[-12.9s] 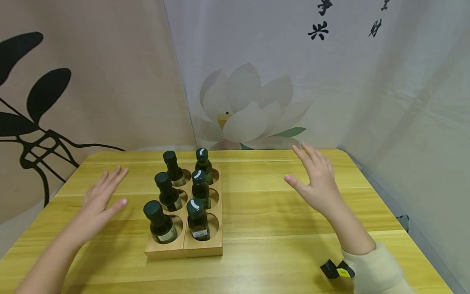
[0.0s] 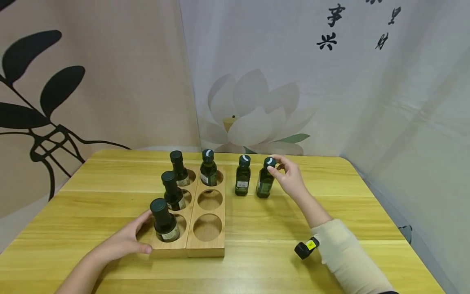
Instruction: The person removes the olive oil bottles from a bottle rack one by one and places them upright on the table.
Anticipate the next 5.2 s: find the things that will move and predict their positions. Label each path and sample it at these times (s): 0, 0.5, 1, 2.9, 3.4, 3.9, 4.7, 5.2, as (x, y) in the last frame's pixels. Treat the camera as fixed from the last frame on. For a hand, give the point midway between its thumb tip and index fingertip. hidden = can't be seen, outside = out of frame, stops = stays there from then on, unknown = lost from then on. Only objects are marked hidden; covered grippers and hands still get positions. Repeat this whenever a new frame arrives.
square green olive oil bottle: (209, 169) (209, 169) (209, 169) (208, 170) (210, 167) (213, 157) (232, 141) (262, 136)
right hand: (264, 162) (264, 159) (250, 146) (201, 154) (203, 150) (206, 137) (226, 116) (259, 108)

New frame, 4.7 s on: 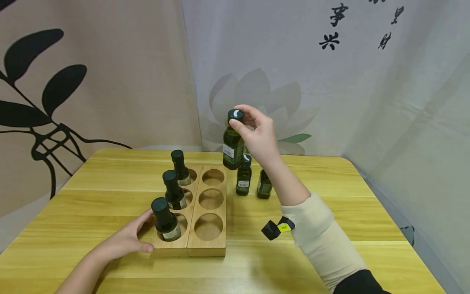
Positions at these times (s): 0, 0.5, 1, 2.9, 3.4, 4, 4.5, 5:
square green olive oil bottle: (234, 141) (265, 137) (290, 137) (288, 178) stops
right hand: (228, 116) (261, 108) (289, 109) (288, 161) (291, 154) (260, 149) (215, 166) (183, 186)

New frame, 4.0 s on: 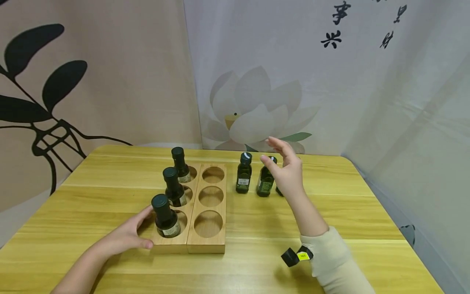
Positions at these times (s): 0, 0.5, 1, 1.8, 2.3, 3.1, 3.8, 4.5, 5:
round dark olive oil bottle: (167, 218) (167, 218) (167, 218) (167, 218) (166, 218) (168, 213) (179, 195) (218, 182) (240, 179)
right hand: (260, 147) (216, 164) (183, 184) (157, 203) (153, 203) (155, 195) (169, 175) (211, 161) (234, 159)

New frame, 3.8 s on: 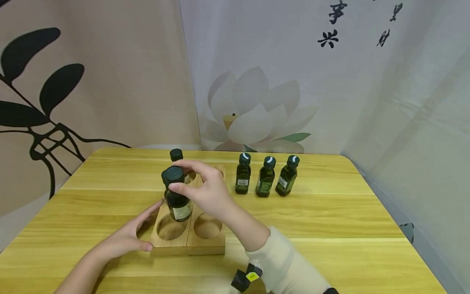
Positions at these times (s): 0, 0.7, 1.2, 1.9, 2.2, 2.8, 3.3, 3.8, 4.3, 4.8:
round dark olive oil bottle: (178, 197) (216, 183) (238, 179) (245, 190) (245, 196) stops
round dark olive oil bottle: (166, 178) (166, 178) (166, 178) (166, 178) (166, 178) (166, 178) (166, 178) (166, 178) (166, 178) (174, 193)
right hand: (168, 176) (210, 162) (232, 159) (240, 172) (240, 179) (242, 175) (215, 168) (180, 171) (166, 172) (164, 174)

